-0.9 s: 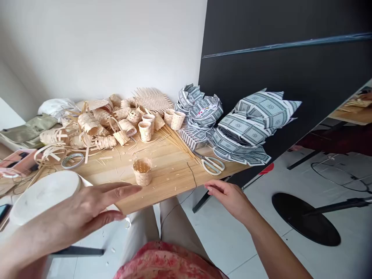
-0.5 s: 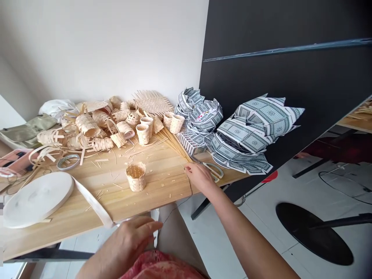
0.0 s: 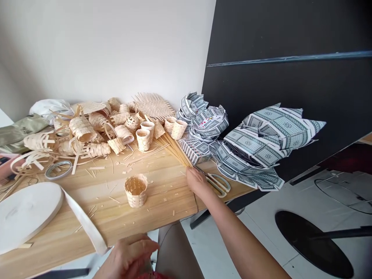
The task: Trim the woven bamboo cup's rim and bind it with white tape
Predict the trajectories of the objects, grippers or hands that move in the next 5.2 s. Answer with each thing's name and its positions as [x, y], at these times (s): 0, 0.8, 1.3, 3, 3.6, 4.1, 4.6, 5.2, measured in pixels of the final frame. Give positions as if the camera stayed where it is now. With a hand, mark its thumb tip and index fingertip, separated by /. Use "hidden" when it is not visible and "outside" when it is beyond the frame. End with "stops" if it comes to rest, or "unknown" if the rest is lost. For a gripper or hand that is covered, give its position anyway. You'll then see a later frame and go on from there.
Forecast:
thin dark thread: [195, 203] [199, 218] [177, 226] [162, 199] [169, 203] [166, 206] [166, 219] [172, 225]
left hand: [152, 258]/[161, 253] [165, 252]/[159, 263] outside/[143, 264] outside [167, 218]/[161, 226] [152, 251]/[148, 251] [165, 265]/[154, 261] [174, 241]/[165, 254]
right hand: [181, 173]/[184, 173] [234, 187]/[233, 184] [197, 196]/[196, 194] [178, 166]/[180, 167] [168, 222]/[168, 227] [199, 200]/[198, 203] [227, 219]/[217, 198] [196, 215]/[199, 225]

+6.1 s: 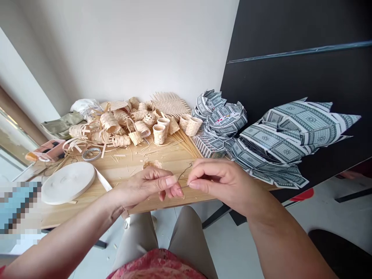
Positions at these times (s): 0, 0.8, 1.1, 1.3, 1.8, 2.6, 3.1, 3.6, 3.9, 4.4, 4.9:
thin dark thread: [181, 174] [177, 177] [176, 179] [182, 174] [182, 176] [178, 177] [176, 179] [177, 187] [174, 189] [174, 190] [171, 192]
left hand: [181, 179]/[183, 197] [173, 174]/[168, 181] [174, 179]/[176, 185] [171, 188]/[178, 192] [173, 192]/[167, 201] [175, 188]/[165, 189] [169, 186]/[161, 186] [159, 175]/[166, 178] [169, 179]/[175, 184] [169, 179]/[174, 182] [163, 177]/[167, 183]
right hand: [188, 180]/[191, 191] [173, 186]/[172, 198] [175, 185]/[182, 198] [179, 186]/[183, 197] [178, 195]/[183, 205] [175, 183]/[178, 193] [172, 186]/[178, 197] [182, 186]/[189, 198] [183, 187]/[180, 186] [179, 182]/[183, 191] [179, 179]/[183, 189]

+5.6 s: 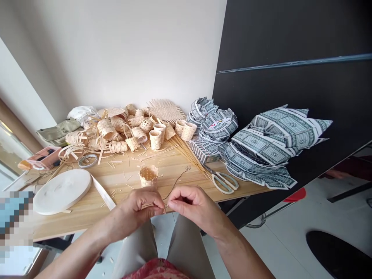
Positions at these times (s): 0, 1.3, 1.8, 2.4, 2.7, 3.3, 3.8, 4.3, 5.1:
thin dark thread: [173, 188] [164, 197] [169, 188] [172, 185] [172, 185] [172, 184] [172, 185] [172, 185] [171, 190]
left hand: [164, 208]/[162, 217] [164, 207]/[154, 211] [159, 193]/[158, 199] [156, 202]/[167, 202] [161, 199]/[160, 209] [164, 199]/[157, 205] [164, 201]/[155, 203] [161, 200]/[162, 195] [164, 198]/[163, 194]
right hand: [169, 203]/[171, 210] [165, 197]/[168, 205] [159, 203]/[165, 216] [164, 200]/[172, 211] [165, 200]/[174, 211] [167, 198]/[168, 208] [167, 199]/[168, 208] [165, 202]/[169, 211] [180, 191]/[184, 201]

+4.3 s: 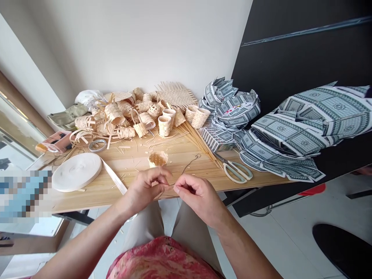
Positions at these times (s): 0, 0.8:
right hand: [176, 187]/[180, 196] [192, 178]/[196, 187]

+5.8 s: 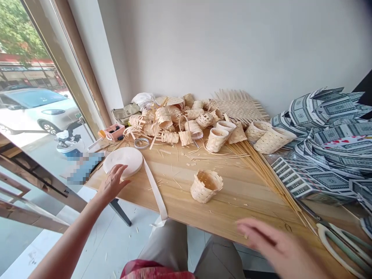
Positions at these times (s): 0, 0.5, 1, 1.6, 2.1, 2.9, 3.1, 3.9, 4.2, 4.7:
small woven bamboo cup: [206, 186] [206, 186] [206, 186] [206, 186] [206, 186] [206, 186] [206, 186] [207, 185] [208, 185] [216, 190]
scissors with white and green handles: [337, 239] [337, 239] [337, 239] [337, 239] [337, 239] [337, 239] [337, 239] [352, 243] outside outside
roll of white tape: [123, 161] [123, 161] [123, 164] [126, 169] [128, 188] [138, 192] [132, 177] [126, 170] stops
left hand: [129, 177]/[128, 167] [133, 172]/[135, 166] [123, 177]/[132, 172] [132, 174]/[141, 166] [185, 245]/[178, 252] outside [198, 254]/[205, 264] [207, 199]/[204, 175] [210, 201]/[209, 183] [217, 212]/[206, 175]

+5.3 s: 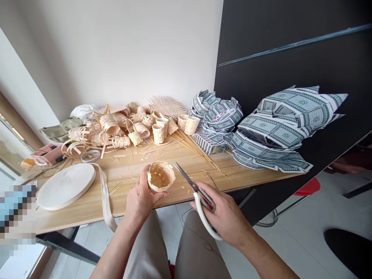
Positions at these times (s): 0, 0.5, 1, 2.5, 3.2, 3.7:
scissors with white and green handles: [199, 197] [200, 197] [200, 202] [197, 204] [193, 200] [197, 199]
left hand: [162, 191]/[148, 168] [160, 192]/[148, 173] [162, 195]/[149, 173] [160, 190]/[146, 171] [156, 189]/[143, 172] [156, 192]/[145, 176]
right hand: [193, 199]/[191, 186] [199, 199]/[191, 191] [198, 203]/[191, 194] [193, 207]/[191, 199] [194, 202]/[189, 192] [204, 198]/[195, 190]

